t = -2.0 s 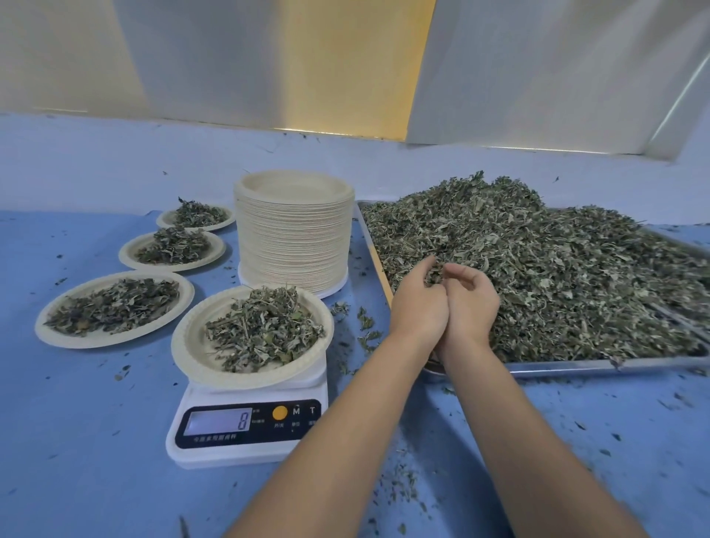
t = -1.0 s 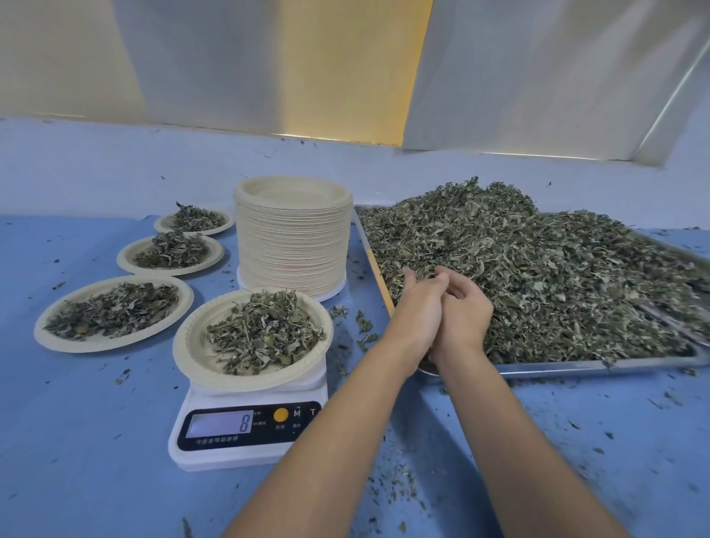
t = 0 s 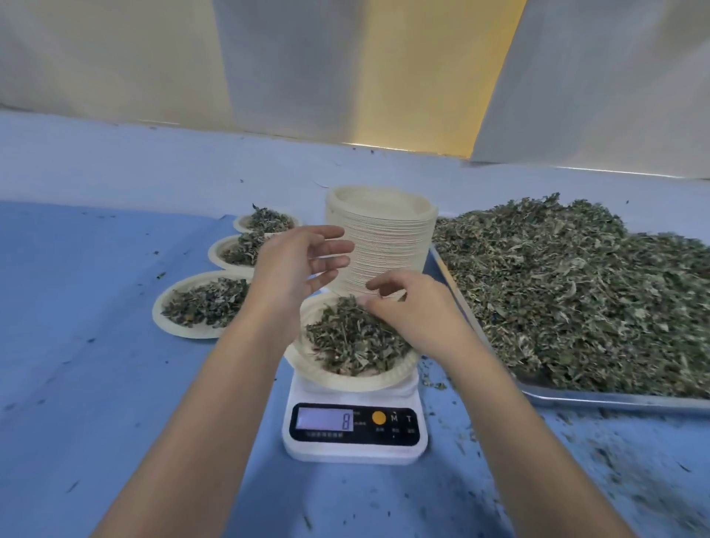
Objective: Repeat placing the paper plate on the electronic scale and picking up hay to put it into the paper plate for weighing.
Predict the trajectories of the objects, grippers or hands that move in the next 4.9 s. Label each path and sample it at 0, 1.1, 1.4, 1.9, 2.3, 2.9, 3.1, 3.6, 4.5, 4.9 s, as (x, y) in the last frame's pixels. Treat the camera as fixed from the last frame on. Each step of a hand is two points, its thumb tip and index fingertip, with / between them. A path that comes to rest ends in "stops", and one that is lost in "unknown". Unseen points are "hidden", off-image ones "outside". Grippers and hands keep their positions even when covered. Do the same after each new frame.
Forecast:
small clump of hay: hidden (330, 287) (296, 283) (296, 281) (344, 284) (348, 292) (346, 283) (307, 274) (448, 280) (535, 322)
left hand: (318, 237)/(344, 231) (326, 257)/(348, 260) (299, 263)/(297, 253) (299, 259)/(297, 249) (329, 259)/(357, 257) (359, 263)/(370, 257) (346, 267)/(356, 254) (311, 259)/(319, 244) (442, 264)/(454, 247) (530, 279)/(537, 285)
right hand: (357, 293)/(363, 285) (346, 288)/(315, 265) (348, 300)/(348, 289) (351, 302)/(346, 300) (356, 267)/(354, 257) (359, 273)/(354, 267) (367, 265)/(364, 259) (380, 260)/(378, 255) (463, 271)/(461, 264) (534, 298)/(515, 294)

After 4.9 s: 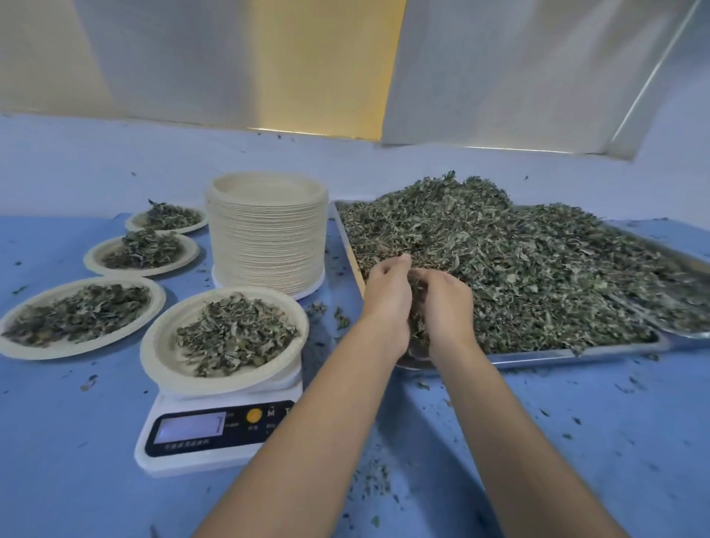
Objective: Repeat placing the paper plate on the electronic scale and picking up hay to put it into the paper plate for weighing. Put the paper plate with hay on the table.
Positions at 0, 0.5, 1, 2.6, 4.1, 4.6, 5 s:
paper plate filled with hay: (224, 338) (224, 338) (224, 338) (216, 329) hidden hidden outside
left hand: (411, 256)/(416, 261) (398, 260)/(412, 257) (318, 268)/(337, 256) (142, 284)/(166, 268) (164, 229)/(178, 238) (167, 233)/(186, 238) (106, 220)/(133, 206)
right hand: (418, 274)/(399, 272) (422, 287)/(413, 263) (350, 277)/(343, 267) (294, 288)/(291, 282) unknown

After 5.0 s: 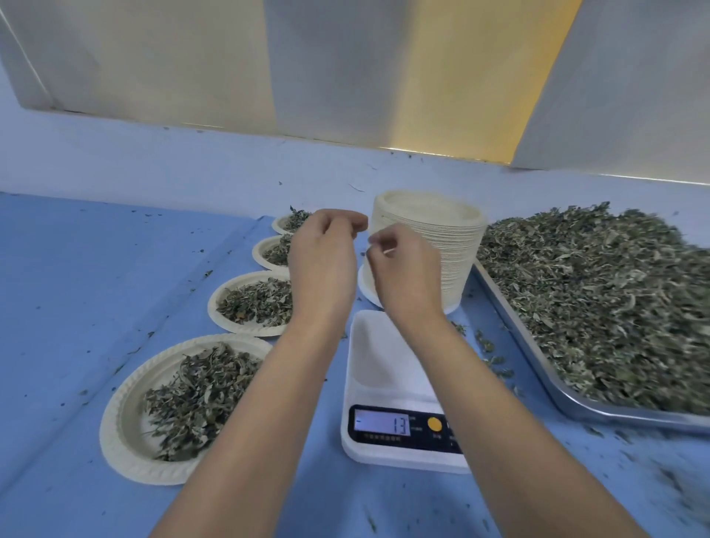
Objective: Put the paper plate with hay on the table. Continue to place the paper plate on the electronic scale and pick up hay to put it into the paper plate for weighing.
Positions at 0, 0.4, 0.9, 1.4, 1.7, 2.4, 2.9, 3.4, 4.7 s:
beige paper plate: (430, 209) (427, 206) (428, 205) (424, 177) (386, 213) (418, 323) (413, 346) (418, 350) (418, 350)
left hand: (340, 228)/(367, 219) (349, 238)/(371, 227) (343, 242)/(365, 229) (344, 244)/(360, 232) (342, 223)/(354, 238) (332, 287)/(342, 335) (319, 305)/(341, 332) (364, 277)/(379, 291) (514, 261)/(547, 278)

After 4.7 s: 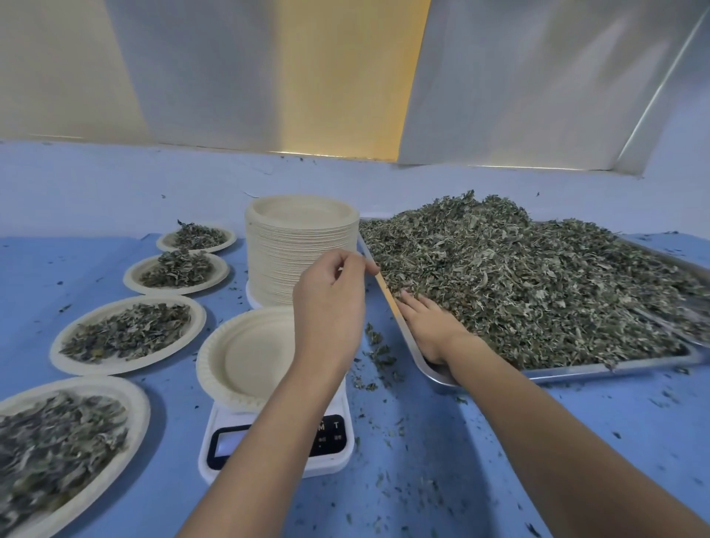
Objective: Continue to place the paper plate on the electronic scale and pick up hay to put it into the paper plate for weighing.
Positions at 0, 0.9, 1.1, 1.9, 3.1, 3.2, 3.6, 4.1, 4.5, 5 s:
large handful of hay: hidden (420, 299) (421, 297) (420, 280) (280, 306) (279, 307) (268, 306) (245, 291) (242, 290) (247, 296)
left hand: (355, 257)/(380, 270) (350, 260)/(377, 276) (349, 264)/(375, 278) (305, 266)/(329, 273) (274, 287)/(282, 280) (268, 295)/(275, 281) (237, 290)/(240, 271) (233, 276)/(237, 261) (231, 273)/(237, 261) (233, 283)/(239, 264)
right hand: (412, 325)/(394, 295) (425, 329)/(408, 310) (424, 319)/(412, 304) (438, 246)/(417, 240) (251, 318)/(259, 262) (247, 320)/(254, 265) (274, 292)/(264, 286) (291, 303)/(266, 285) (271, 301)/(255, 279) (270, 298)/(270, 272)

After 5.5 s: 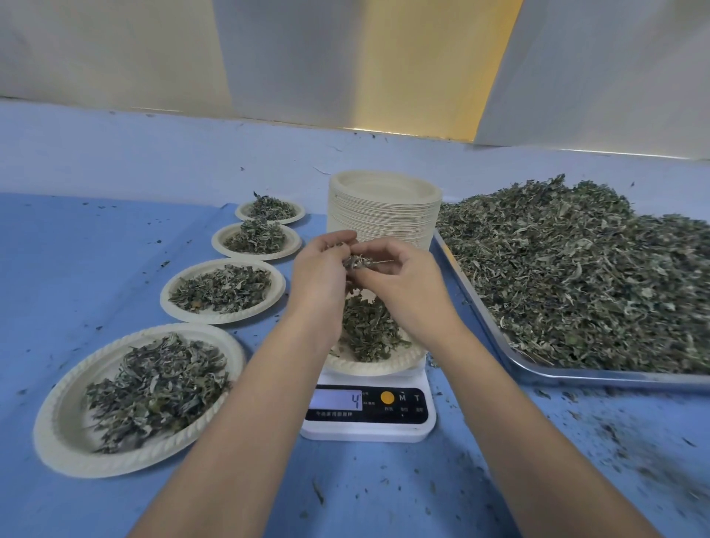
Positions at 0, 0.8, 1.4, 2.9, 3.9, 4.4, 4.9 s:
large handful of hay: (356, 264) (327, 266) (325, 267) (367, 314) stops
left hand: (343, 251)/(357, 233) (322, 252)/(329, 231) (318, 252)/(327, 232) (331, 222)/(362, 220) (339, 219)/(364, 214) (447, 229)/(466, 226) (461, 235)/(485, 232)
right hand: (350, 270)/(348, 247) (368, 256)/(372, 251) (357, 250)/(349, 249) (383, 253)/(365, 251) (388, 253)/(370, 253) (510, 285)/(507, 309) (493, 311)/(492, 331)

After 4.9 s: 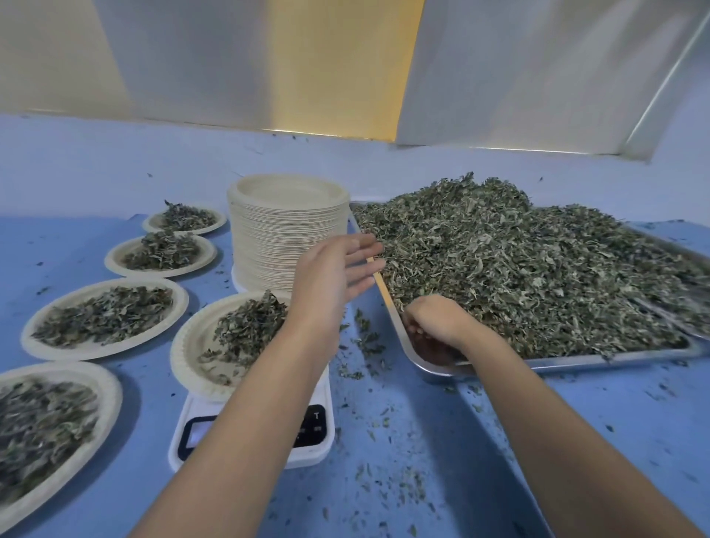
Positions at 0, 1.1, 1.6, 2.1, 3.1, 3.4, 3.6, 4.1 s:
small handful of hay: hidden (413, 291) (407, 292) (407, 289) (329, 249) (273, 260) (256, 269) (257, 266)
left hand: (351, 241)/(377, 235) (351, 247)/(380, 241) (339, 247)/(369, 239) (333, 246)/(361, 238) (213, 241)/(240, 229) (224, 242)/(250, 230) (236, 242)/(255, 232) (234, 240)/(256, 229)
right hand: (408, 311)/(406, 331) (420, 295)/(414, 281) (404, 314)/(393, 275) (405, 313)/(396, 299) (326, 225)/(327, 221) (265, 243)/(256, 242) (244, 249)/(227, 249) (254, 245)/(231, 247)

